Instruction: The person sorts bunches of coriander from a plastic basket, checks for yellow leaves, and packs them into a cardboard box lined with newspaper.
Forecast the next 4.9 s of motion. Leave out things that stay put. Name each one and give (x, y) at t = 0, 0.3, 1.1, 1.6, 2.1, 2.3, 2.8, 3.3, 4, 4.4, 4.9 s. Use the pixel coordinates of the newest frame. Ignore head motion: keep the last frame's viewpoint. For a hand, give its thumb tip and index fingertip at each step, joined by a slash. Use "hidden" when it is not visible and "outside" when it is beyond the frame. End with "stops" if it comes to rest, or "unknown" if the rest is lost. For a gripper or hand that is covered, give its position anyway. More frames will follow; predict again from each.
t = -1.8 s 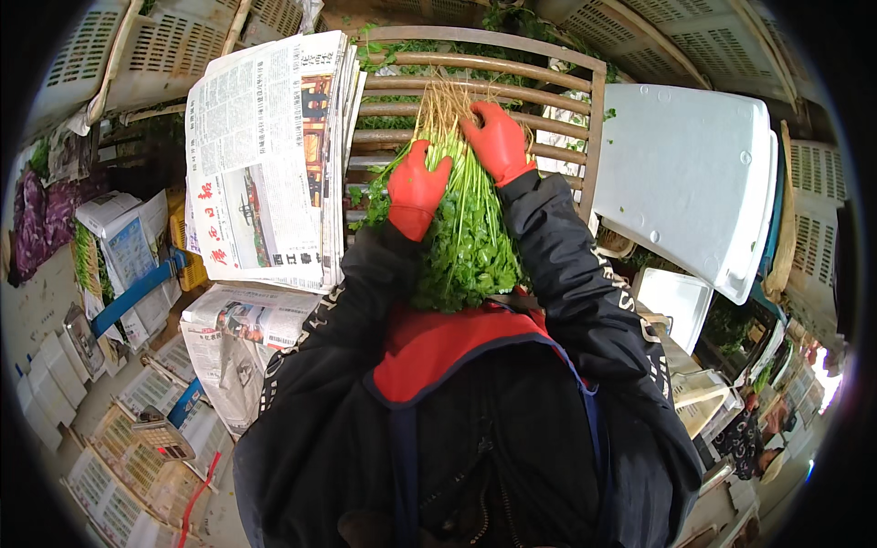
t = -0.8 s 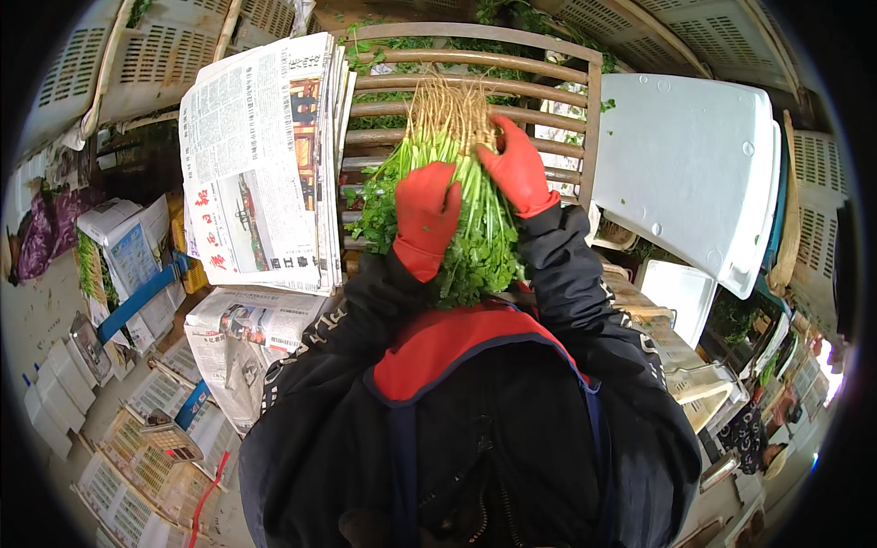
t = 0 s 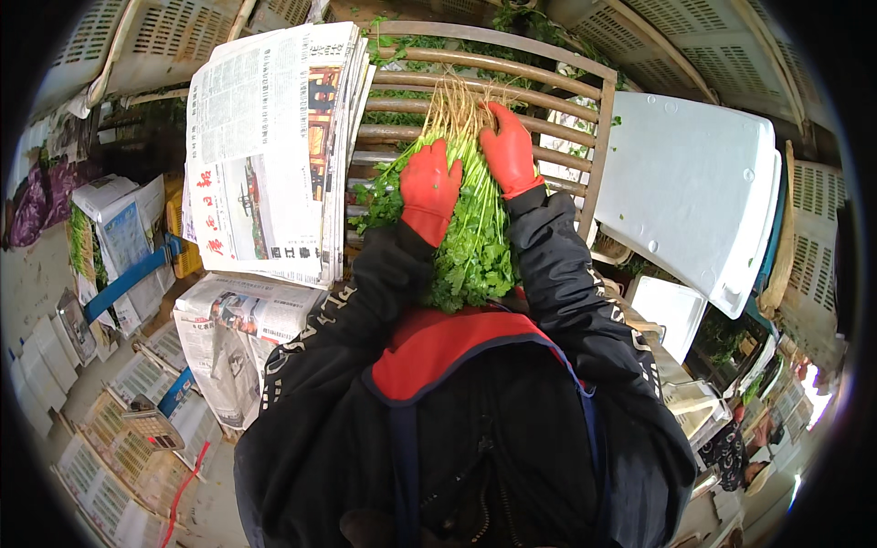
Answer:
bunch of coriander: (463, 205) (463, 207) (459, 205) (469, 201) (458, 201) (468, 202) (507, 212) (565, 144) (536, 92) (473, 119) (480, 140)
left hand: (456, 162)/(440, 142) (448, 156)/(439, 135) (494, 177)/(469, 143) (475, 175)/(455, 139) (474, 169)/(451, 138) (441, 140)/(417, 123) (478, 146)/(465, 145) (362, 186)/(332, 163) (536, 286)/(546, 257) (489, 222)/(499, 187) (491, 204)/(478, 193)
right hand: (487, 128)/(488, 104) (470, 122)/(478, 114) (474, 109)/(478, 106) (510, 143)/(519, 138) (460, 132)/(480, 109) (460, 134)/(476, 101) (463, 126)/(464, 125) (632, 70)/(627, 70) (646, 23)/(642, 26) (565, 175)/(562, 158) (578, 193)/(589, 178)

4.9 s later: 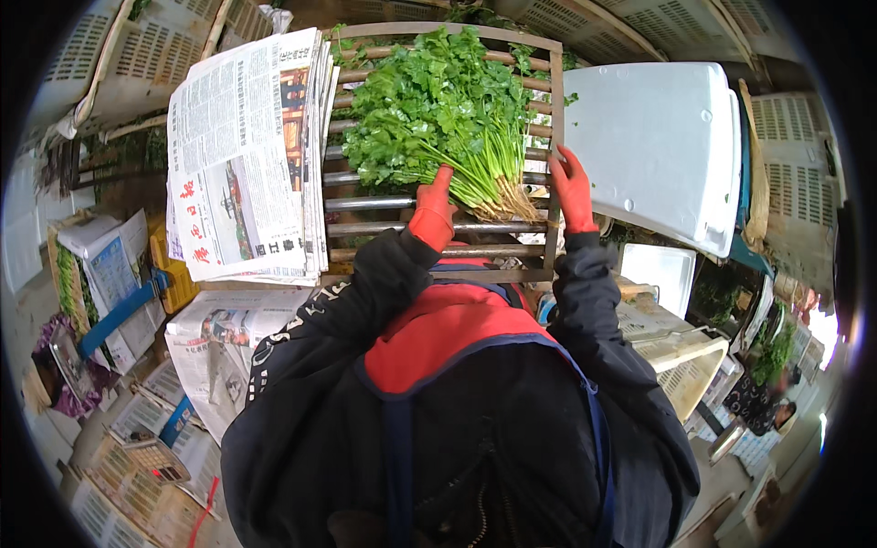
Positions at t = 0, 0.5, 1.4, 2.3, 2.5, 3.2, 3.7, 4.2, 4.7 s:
bunch of coriander: (445, 126) (460, 111) (264, 421) (259, 325) (248, 333) (253, 367) (253, 367) hidden hidden
left hand: (464, 183)/(450, 177) (477, 144)/(474, 143) (280, 417)/(276, 403) (273, 342)/(268, 342) (268, 326)/(252, 322) (250, 320)/(239, 304) (531, 362)/(545, 345) (602, 375)/(618, 362) (622, 427)/(642, 429)
right hand: (545, 162)/(554, 149) (509, 141)/(508, 125) (257, 417)/(256, 403) (245, 360)/(234, 346) (263, 336)/(247, 322) (648, 437)/(661, 426) (609, 436)/(622, 423) (559, 453)/(597, 439) (561, 450)/(583, 444)

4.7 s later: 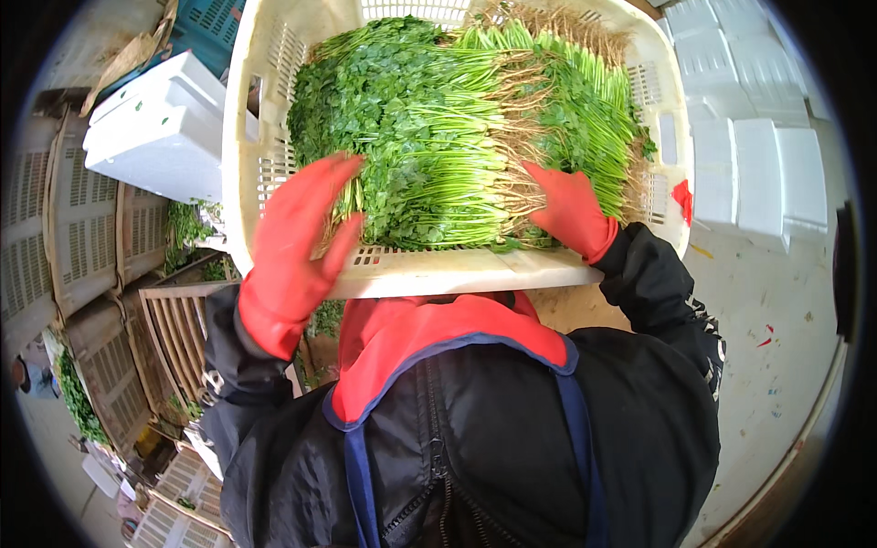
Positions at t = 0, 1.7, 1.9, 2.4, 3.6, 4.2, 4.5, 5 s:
bunch of coriander: hidden (419, 135) (420, 136) (417, 132) (420, 147) (422, 157) (390, 149) (392, 161)
left hand: (348, 220)/(351, 160) (473, 163)/(491, 149) (475, 166)/(493, 152) (468, 170)/(480, 154) (470, 180)/(481, 156) (487, 196)/(487, 161) (454, 180)/(451, 164) (458, 188)/(449, 165)
right hand: (533, 210)/(527, 164) (537, 156)/(531, 132) (526, 205)/(530, 183) (524, 150)/(511, 146) (502, 218)/(496, 207) (495, 181)/(485, 182) (554, 116)/(535, 106) (468, 177)/(472, 172)

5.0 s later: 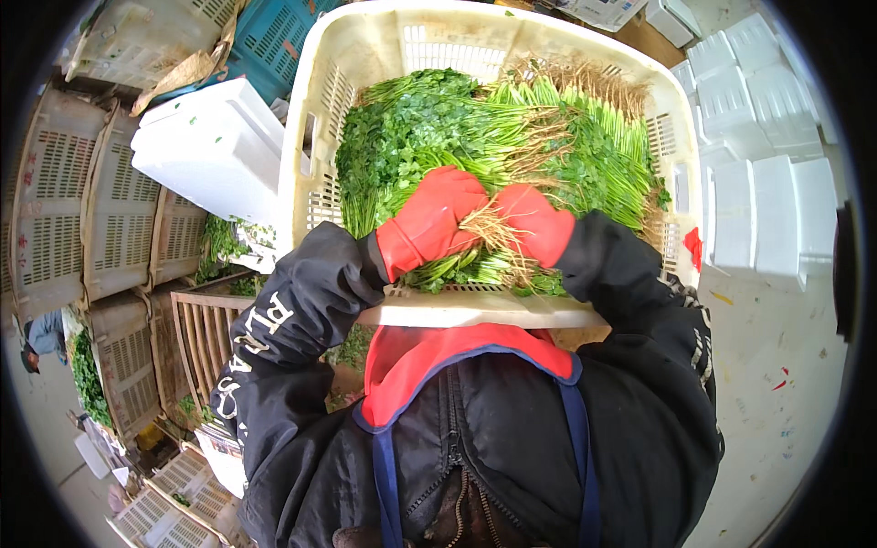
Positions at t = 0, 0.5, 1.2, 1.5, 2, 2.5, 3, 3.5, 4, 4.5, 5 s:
bunch of coriander: (432, 208) (434, 205) (444, 196) (423, 182) (351, 173) (158, 382) (209, 447) (200, 448) (237, 400) (223, 402) (223, 402)
left hand: (488, 237)/(481, 215) (481, 239)/(478, 214) (478, 223)/(476, 206) (420, 202)/(420, 174) (187, 163)/(230, 125) (129, 489)/(126, 460) (189, 435)/(196, 423) (186, 440)/(196, 435) (210, 395)/(202, 393) (248, 354)/(239, 345) (234, 356)/(225, 350)
right hand: (497, 227)/(501, 222) (513, 193)/(513, 189) (469, 70)/(454, 67) (440, 99)/(433, 94) (448, 96)/(441, 90) (450, 85)/(441, 76) (157, 163)/(151, 162) (194, 394)/(197, 384) (234, 345)/(234, 336) (227, 331)/(228, 326) (213, 327)/(216, 329)

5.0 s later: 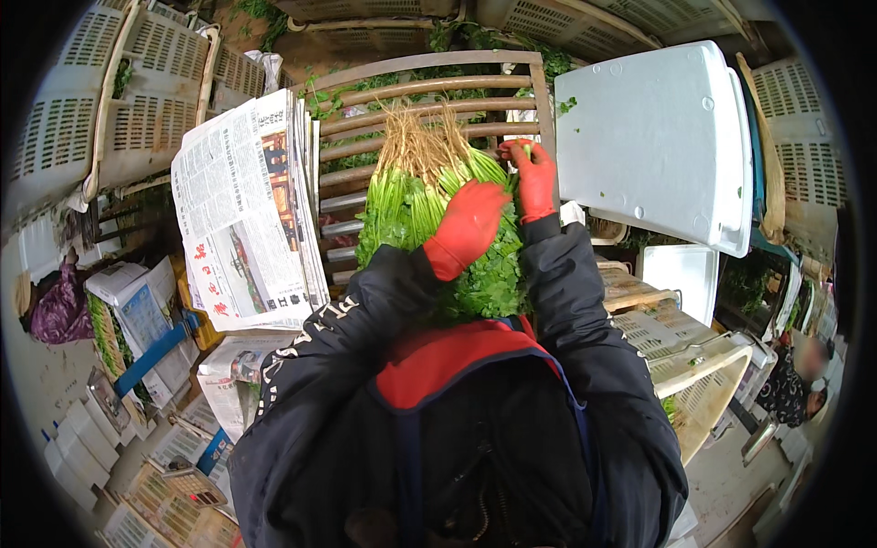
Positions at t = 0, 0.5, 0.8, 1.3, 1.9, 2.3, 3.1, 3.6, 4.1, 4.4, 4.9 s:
bunch of coriander: (438, 212) (438, 212) (438, 212) (440, 225) (424, 224) (434, 223) (433, 224) (432, 226) (426, 231) (432, 223) (415, 230)
loose coriander sprig: (523, 153) (588, 210) (580, 35) hidden hidden hidden hidden hidden hidden hidden hidden
left hand: (500, 211)/(510, 194) (521, 204)/(522, 200) (518, 213)/(519, 190) (393, 210)/(372, 188) (392, 194)/(370, 184) (388, 192)/(374, 181) (391, 195)/(378, 196) (395, 195)/(377, 189) (385, 200)/(379, 188) (385, 196)/(378, 189) (472, 248)/(476, 230)
right hand: (516, 145)/(508, 144) (671, 158)/(640, 147) (597, 38)/(614, 12) (483, 184)/(481, 149) (406, 225)/(406, 217) (496, 288)/(483, 286) (489, 67)/(460, 63) (443, 86)/(433, 82) (391, 183)/(393, 168) (467, 66)/(466, 61) (474, 196)/(464, 183)

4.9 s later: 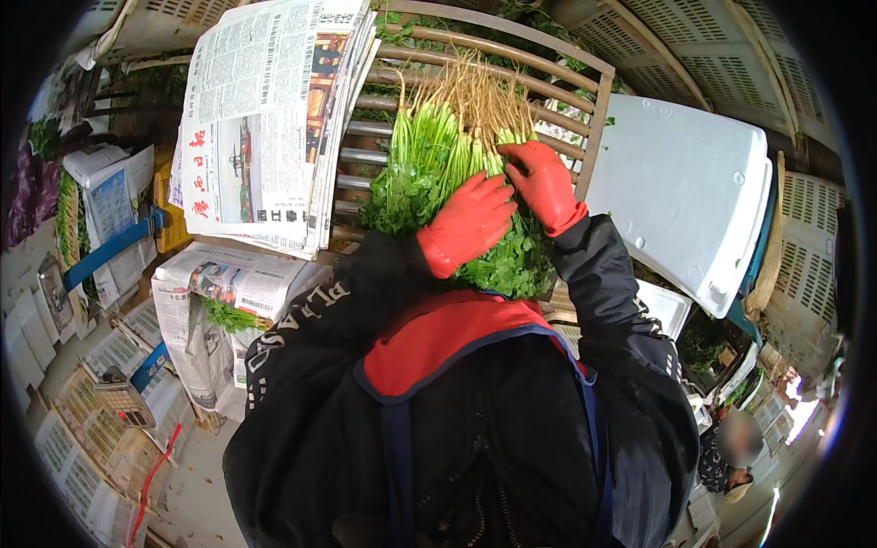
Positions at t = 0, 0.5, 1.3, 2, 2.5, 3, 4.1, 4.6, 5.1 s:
left hand: (493, 219)/(503, 202) (481, 256)/(496, 242) (460, 244)/(474, 232) (465, 240)/(482, 231) (464, 242)/(479, 230) (516, 233)/(526, 206) (526, 233)/(541, 206) (475, 211)/(477, 183) (462, 200)/(461, 178)
right hand: (512, 169)/(507, 154) (574, 102)/(568, 97) (499, 161)/(503, 138) (626, 174)/(609, 169) (496, 148)/(492, 165) (504, 136)/(504, 128) (540, 110)/(542, 109) (517, 121)/(512, 108) (486, 134)/(484, 116)

